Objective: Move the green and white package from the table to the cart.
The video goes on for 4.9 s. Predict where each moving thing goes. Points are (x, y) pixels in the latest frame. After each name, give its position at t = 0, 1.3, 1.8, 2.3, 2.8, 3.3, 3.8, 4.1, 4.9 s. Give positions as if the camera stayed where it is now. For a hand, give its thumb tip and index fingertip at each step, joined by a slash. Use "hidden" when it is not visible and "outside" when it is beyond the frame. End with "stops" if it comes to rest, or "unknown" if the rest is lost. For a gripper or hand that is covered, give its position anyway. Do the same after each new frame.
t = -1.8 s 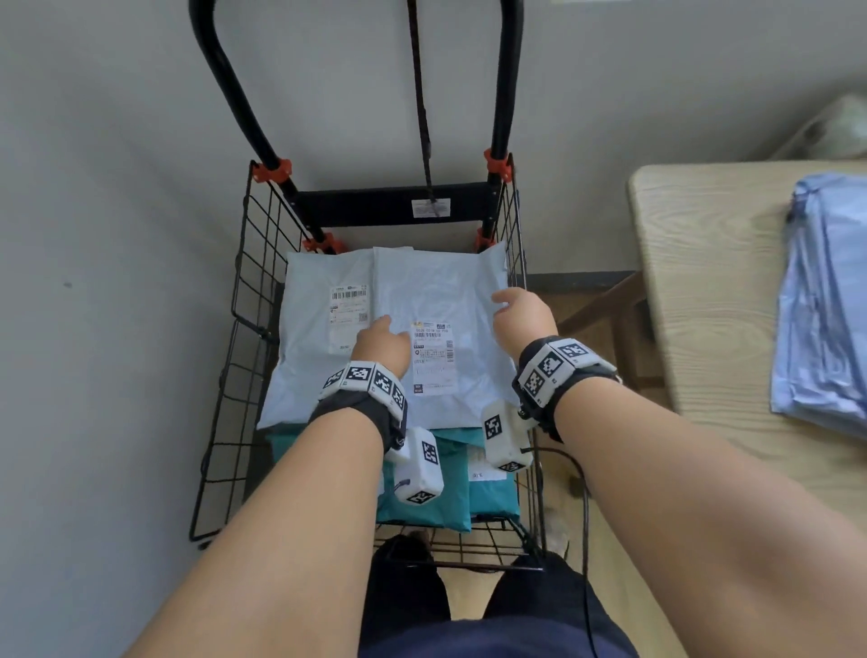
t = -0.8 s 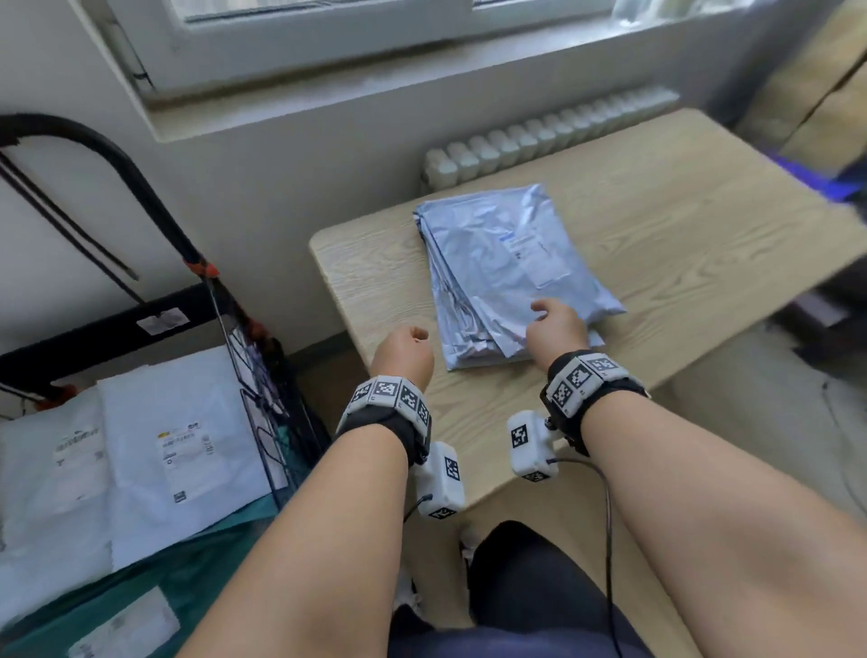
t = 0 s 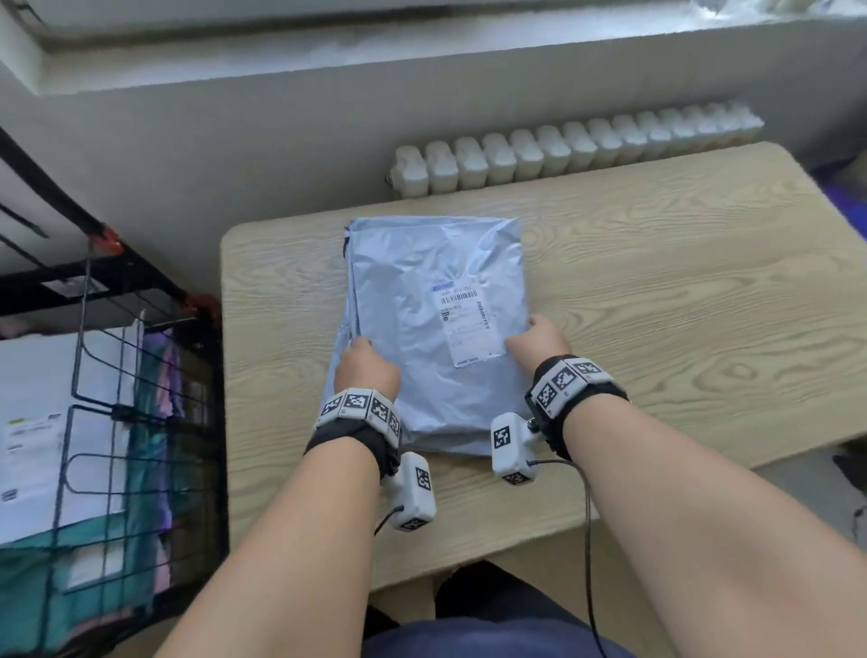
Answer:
pale mailer with blue-marked label: (439, 326) (148, 439) outside outside outside outside outside stops
left hand: (376, 364)/(372, 351) outside outside outside outside outside outside outside (273, 441)/(301, 410)
right hand: (514, 342)/(519, 331) (170, 479)/(162, 474) outside outside outside outside outside (112, 525)/(147, 500) (444, 470)/(444, 444)

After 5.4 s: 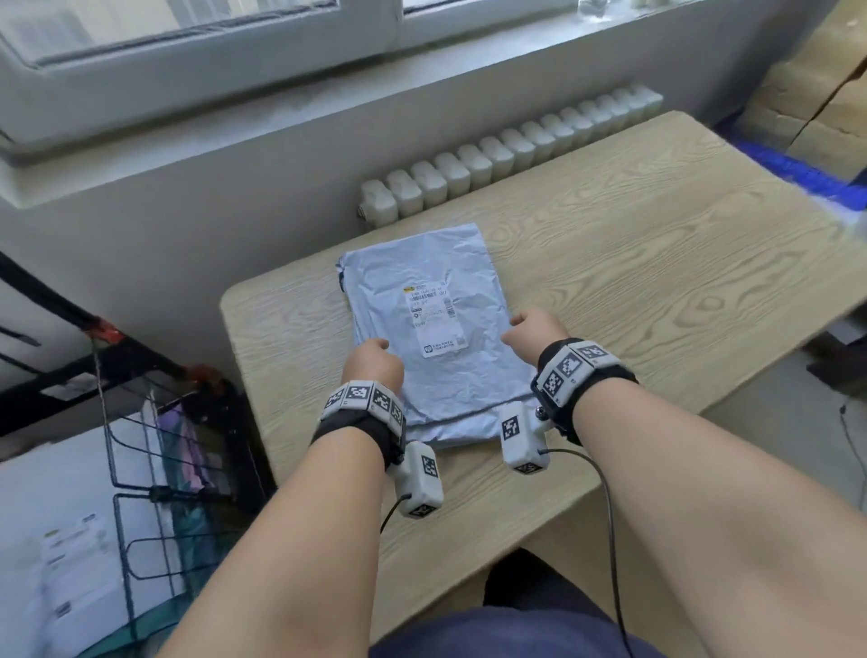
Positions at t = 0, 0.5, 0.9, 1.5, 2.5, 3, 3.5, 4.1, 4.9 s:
pale mailer with yellow-marked label: (433, 323) (436, 325) (440, 324) (265, 409) outside (37, 641) (42, 646) stops
wrinkled pale mailer with yellow-marked label: hidden hidden hidden (460, 308) (460, 308) (460, 308) (460, 308) (460, 308) (435, 337)
left hand: (383, 362)/(382, 341) (383, 353)/(362, 351) (377, 347)/(387, 351) (158, 458)/(167, 468) outside outside outside (57, 555)/(96, 515) (363, 400)/(362, 380)
right hand: (513, 335)/(514, 326) (501, 321)/(500, 317) (504, 296)/(495, 299) (357, 365)/(347, 366) (54, 558)/(38, 572) (96, 601)/(110, 552) (105, 637)/(130, 617) (231, 513)/(229, 493) (487, 373)/(488, 361)

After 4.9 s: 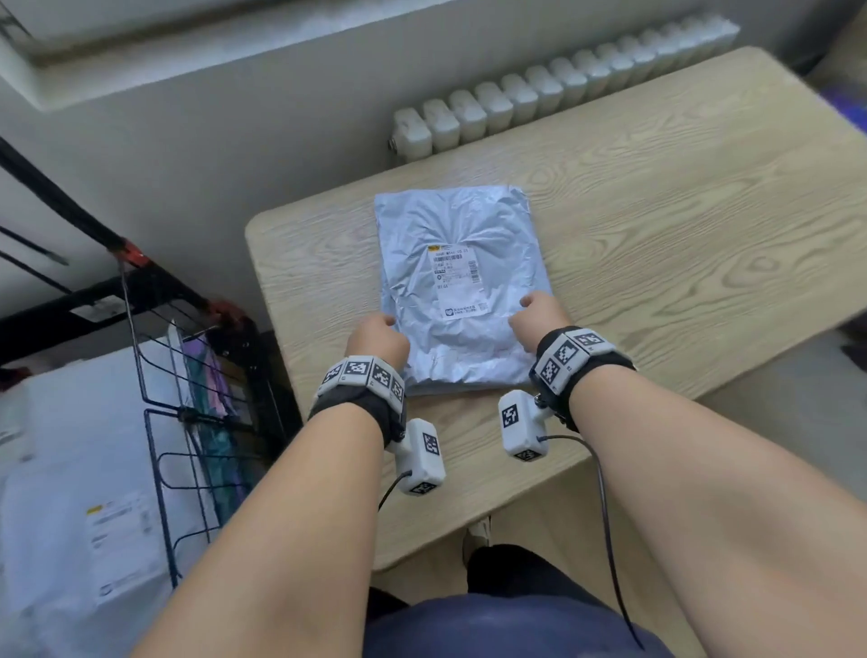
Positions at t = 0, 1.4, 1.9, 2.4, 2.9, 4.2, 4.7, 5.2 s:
wrinkled pale mailer with yellow-marked label: (461, 285) (269, 326) (74, 445) (49, 455) (30, 473) outside stops
smooth pale mailer with yellow-marked label: hidden (484, 277) (484, 277) (484, 277) (484, 277) (484, 277) (484, 277) (456, 304)
left hand: (390, 335)/(389, 316) (131, 416)/(152, 416) outside outside outside (151, 464)/(185, 401) (342, 371)/(355, 333) (397, 314)/(394, 302)
right hand: (519, 318)/(520, 306) (305, 355)/(306, 370) (71, 474)/(44, 489) (31, 484)/(15, 490) outside/(6, 496) (334, 420)/(328, 414) (487, 373)/(490, 353) (533, 290)/(536, 281)

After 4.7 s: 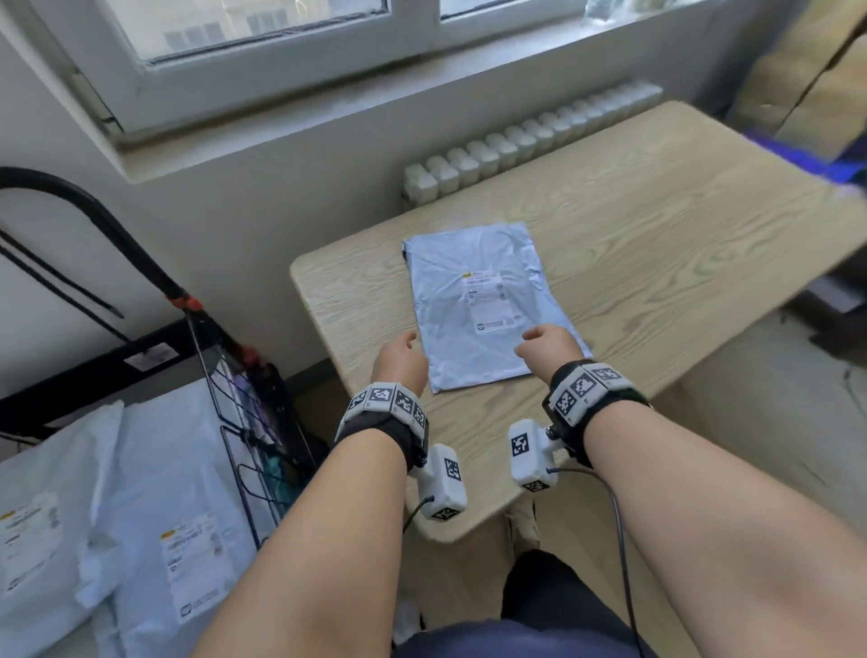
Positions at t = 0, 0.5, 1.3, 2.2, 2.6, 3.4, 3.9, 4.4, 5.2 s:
smooth pale mailer with yellow-marked label: (485, 304) (470, 323) (463, 338) (213, 454) (148, 504) (178, 481) stops
left hand: (407, 357)/(411, 330) (435, 319)/(428, 313) (406, 327)/(417, 328) (33, 545)/(61, 530) outside (36, 536)/(58, 526) (94, 553)/(61, 511) (128, 559)/(111, 525) (139, 575)/(133, 531)
right hand: (525, 350)/(522, 337) (545, 290)/(544, 284) (521, 295)/(521, 299) (255, 405)/(248, 412) (187, 436)/(170, 450) (181, 458)/(206, 448) (125, 532)/(126, 464) (165, 544)/(141, 481) (182, 543)/(149, 483)

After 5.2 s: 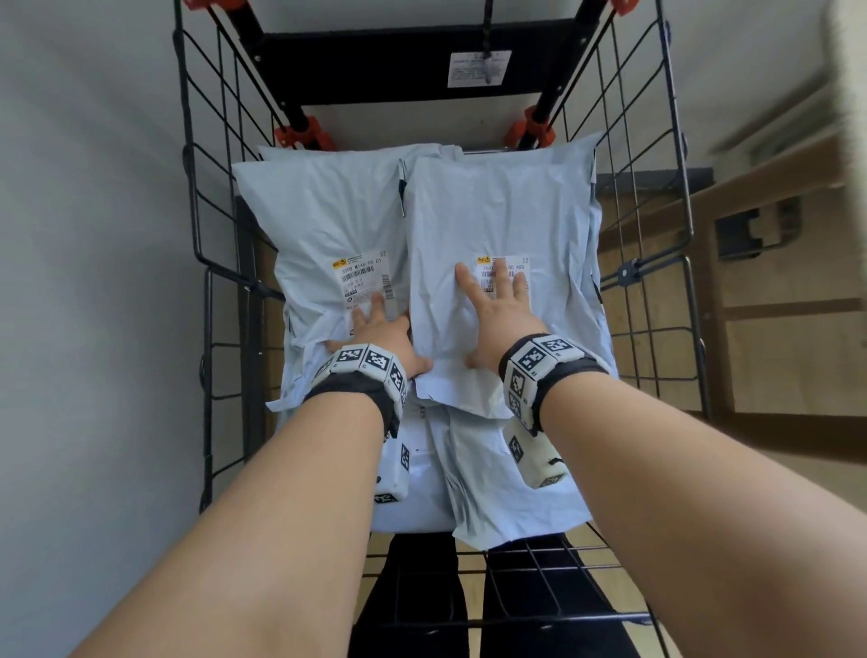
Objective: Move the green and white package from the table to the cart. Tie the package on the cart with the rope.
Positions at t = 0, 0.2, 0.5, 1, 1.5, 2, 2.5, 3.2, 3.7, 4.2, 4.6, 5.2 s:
dark elastic rope with hooks: (488, 30) (488, 30) (488, 30) (488, 30) (488, 30) (488, 30) outside outside outside outside hidden hidden
left hand: (430, 368)/(413, 307) (419, 358)/(410, 310) (399, 306)/(394, 277) (397, 105)/(383, 29) outside outside outside unknown
right hand: (485, 359)/(463, 265) (486, 343)/(463, 257) (477, 332)/(473, 270) (538, 137)/(550, 53) outside outside outside outside unknown

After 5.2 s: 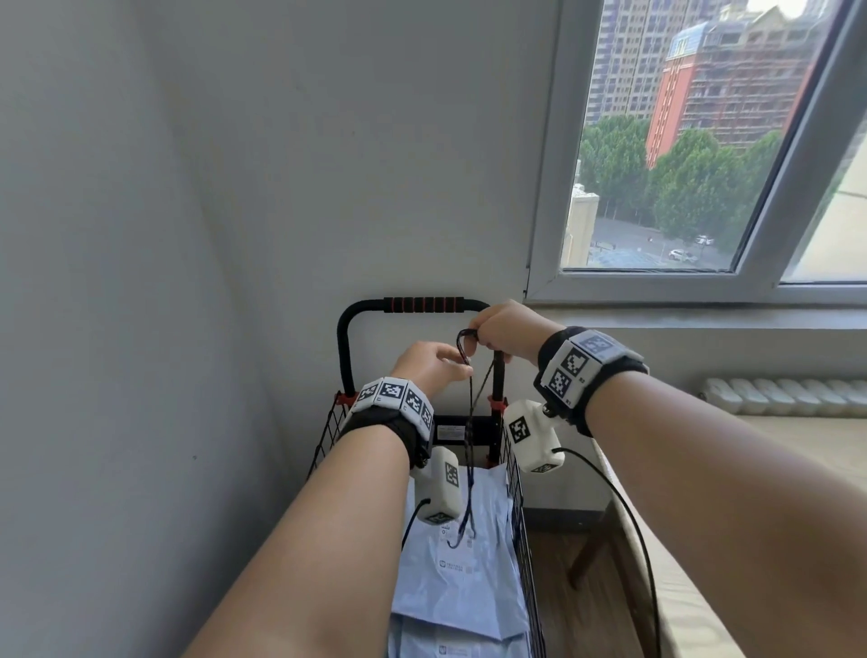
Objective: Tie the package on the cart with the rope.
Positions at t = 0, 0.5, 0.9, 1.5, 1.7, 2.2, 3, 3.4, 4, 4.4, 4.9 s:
dark elastic rope with hooks: (470, 380) (458, 346) (451, 388) (445, 374) (439, 378) (410, 437) (356, 446) (358, 476) (412, 489) stops
left hand: (472, 369)/(470, 363) (400, 376)/(402, 389) (420, 385)/(418, 391) (408, 385)/(402, 399) (379, 390)/(383, 395) (346, 407)/(362, 415) (305, 419)/(301, 417) (300, 439)/(301, 440) (270, 499)/(279, 497) (278, 505)/(288, 508) (297, 507)/(301, 515)
right hand: (485, 344)/(469, 353) (528, 323)/(503, 326) (483, 360)/(466, 346) (490, 380)/(494, 381) (500, 383)/(507, 385) (444, 422)/(442, 425) (331, 434)/(333, 438) (313, 441)/(319, 445) (334, 496)/(341, 493) stops

